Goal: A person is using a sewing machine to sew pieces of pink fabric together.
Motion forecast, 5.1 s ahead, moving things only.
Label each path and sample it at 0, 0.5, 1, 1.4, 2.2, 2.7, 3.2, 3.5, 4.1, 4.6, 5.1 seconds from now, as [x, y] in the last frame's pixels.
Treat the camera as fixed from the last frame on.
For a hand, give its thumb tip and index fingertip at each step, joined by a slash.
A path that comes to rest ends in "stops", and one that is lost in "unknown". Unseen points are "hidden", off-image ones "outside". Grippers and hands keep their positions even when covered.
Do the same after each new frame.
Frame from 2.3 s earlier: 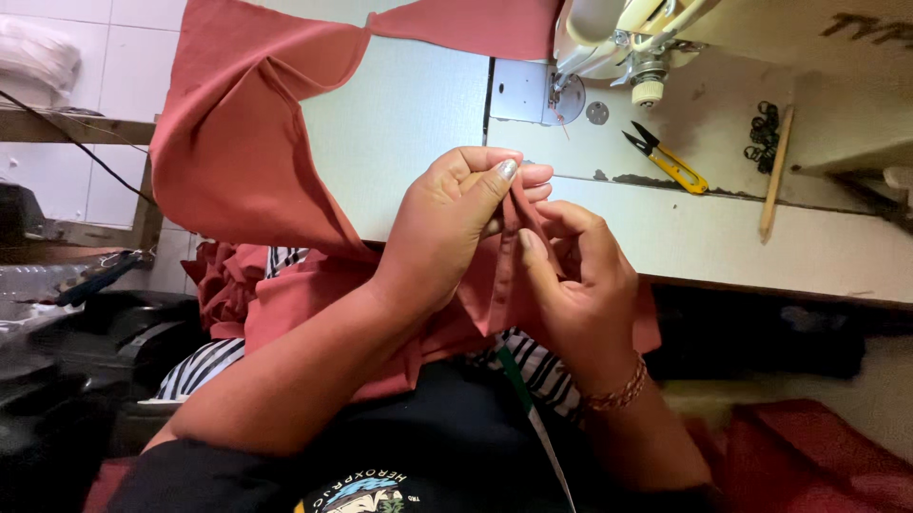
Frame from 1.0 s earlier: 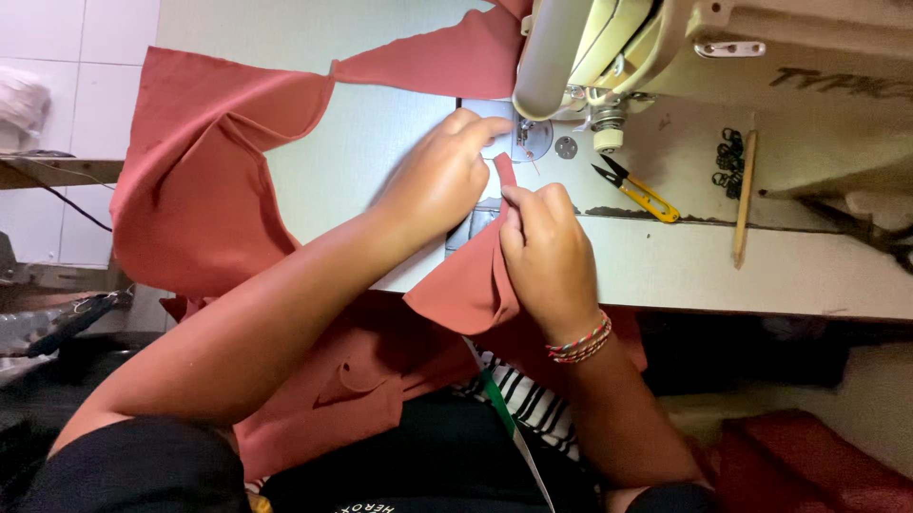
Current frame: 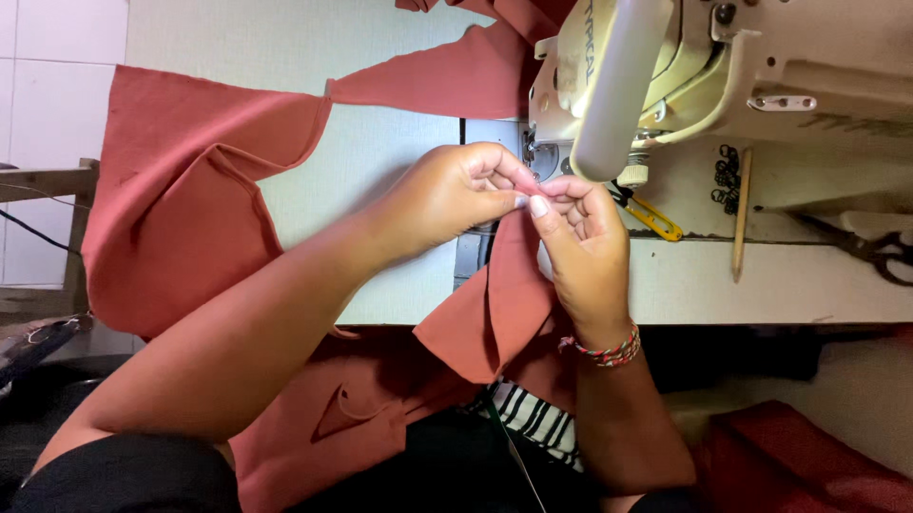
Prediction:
pink tapered fabric piece: [499, 302] [497, 302] [496, 304] [496, 304] [495, 305] [491, 304] [483, 302] [492, 300] [494, 296] [487, 296] [475, 302]
left hand: [523, 203]/[532, 186] [524, 187]/[533, 178] [525, 190]/[534, 180] [523, 190]/[533, 181] [523, 189]/[536, 182] [529, 190]/[540, 181] [521, 179]/[529, 169] [519, 170]/[528, 162] [516, 164]/[526, 159] [518, 158]/[525, 157] [508, 148]/[523, 154]
right hand: [539, 198]/[546, 183] [542, 196]/[543, 186] [544, 189]/[538, 194] [541, 194]/[541, 194] [545, 194]/[547, 189] [548, 193]/[558, 195] [542, 196]/[529, 174] [544, 195]/[539, 177] [522, 201]/[526, 195] [522, 200]/[538, 169] [524, 196]/[514, 163]

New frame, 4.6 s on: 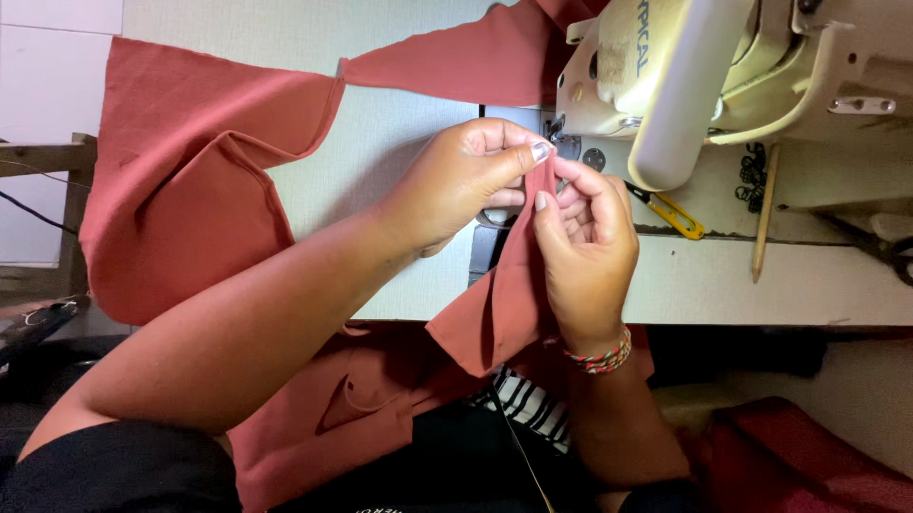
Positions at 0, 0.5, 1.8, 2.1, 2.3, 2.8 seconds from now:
left hand: [544, 148]/[549, 147] [534, 138]/[546, 144] [542, 167]/[546, 156] [538, 174]/[544, 170] [527, 190]/[533, 189] [517, 196]/[536, 190]
right hand: [545, 193]/[564, 160] [547, 189]/[540, 154] [558, 225]/[548, 196] [552, 231]/[546, 195] [551, 228]/[544, 199] [570, 193]/[558, 167]

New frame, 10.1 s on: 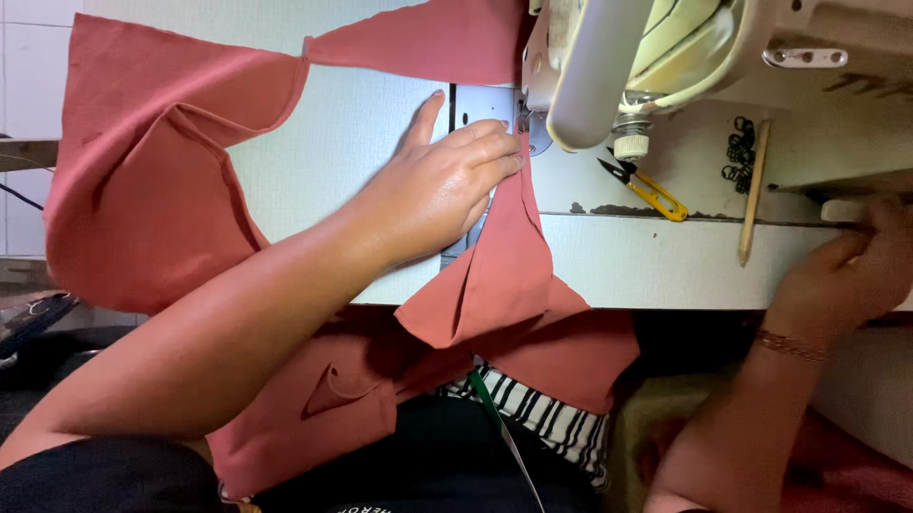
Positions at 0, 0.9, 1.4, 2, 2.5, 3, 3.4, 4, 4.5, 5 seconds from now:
left hand: [483, 182]/[516, 161] [481, 180]/[519, 154] [478, 185]/[503, 165] [479, 186]/[503, 166] [476, 189]/[504, 174] [476, 193]/[500, 161] [470, 192]/[500, 169] [476, 196]/[513, 164] [474, 196]/[510, 164] [470, 180]/[511, 147]
right hand: [858, 248]/[866, 205] [740, 219]/[734, 205] [537, 184]/[540, 176] [534, 194]/[538, 184] [534, 197]/[526, 170] [535, 198]/[525, 170] [530, 199]/[521, 173] [530, 197]/[523, 172] [531, 198]/[523, 173] [534, 180]/[526, 152]

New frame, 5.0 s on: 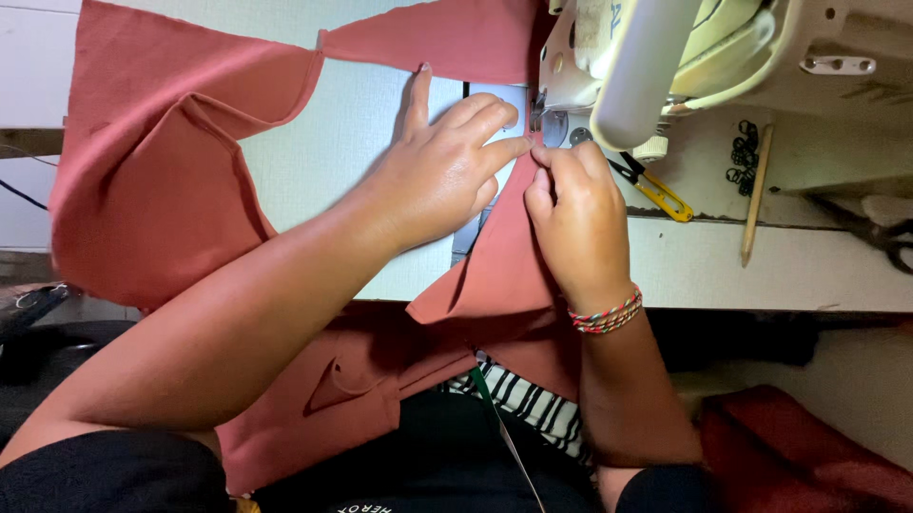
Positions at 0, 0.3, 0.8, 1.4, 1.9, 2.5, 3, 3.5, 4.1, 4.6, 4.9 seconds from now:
pink tapered fabric piece: [499, 259] [500, 250] [511, 252] [525, 304] [506, 324] [508, 331] [485, 321] [488, 325] [495, 322] [498, 327] [496, 335]
left hand: [481, 175]/[524, 142] [480, 162]/[515, 140] [497, 235]/[507, 189] [512, 375]/[519, 319] [466, 415]/[467, 385] [511, 218]/[518, 197] [480, 199]/[491, 181] [538, 214]/[556, 208] [568, 261]/[555, 264] [553, 255]/[569, 247] [522, 234]/[545, 202]
right hand: [544, 176]/[538, 148] [544, 158]/[538, 139] [543, 214]/[559, 210] [524, 352]/[517, 343] [551, 370]/[571, 366] [551, 365]/[558, 355] [526, 374]/[533, 315] [521, 381]/[531, 329] [547, 338]/[556, 333] [549, 340]/[550, 335] [534, 345]/[544, 318]

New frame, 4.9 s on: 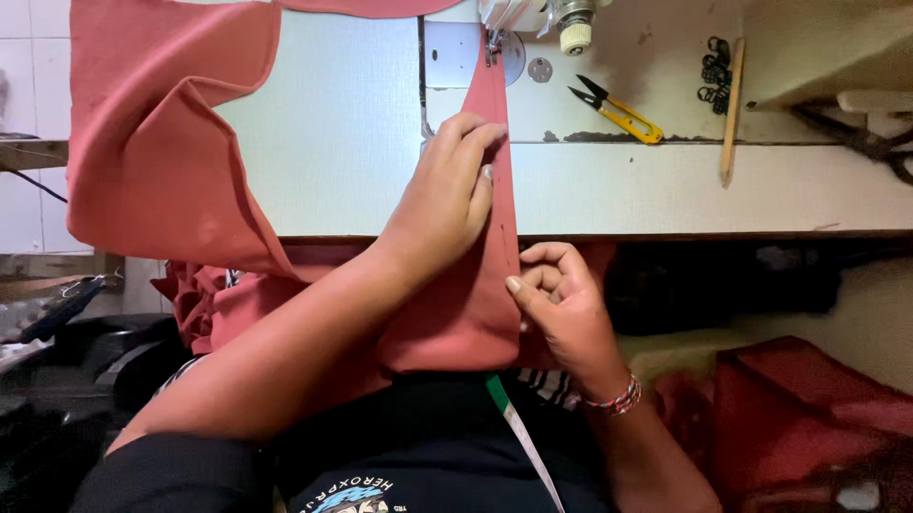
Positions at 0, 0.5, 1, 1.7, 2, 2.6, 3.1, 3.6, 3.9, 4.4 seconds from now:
pink tapered fabric piece: [471, 271] [472, 253] [467, 250] [461, 249] [463, 249] [459, 251] [454, 245] [448, 223] [448, 208] [453, 204]
left hand: [485, 164]/[504, 129] [462, 159]/[475, 116] [445, 148]/[480, 101] [454, 151]/[486, 128] [468, 158]/[496, 138] [482, 197]/[493, 197] [462, 192]/[485, 189] [465, 158]/[487, 153] [465, 130]/[485, 126] [472, 123]/[489, 123]
right hand: [512, 281]/[522, 256] [506, 285]/[521, 220] [503, 283]/[522, 221] [497, 290]/[511, 230] [497, 293]/[508, 232] [494, 297]/[500, 236] [492, 294]/[492, 232] [499, 255]/[496, 196] [508, 223]/[500, 167] [515, 228]/[529, 205]

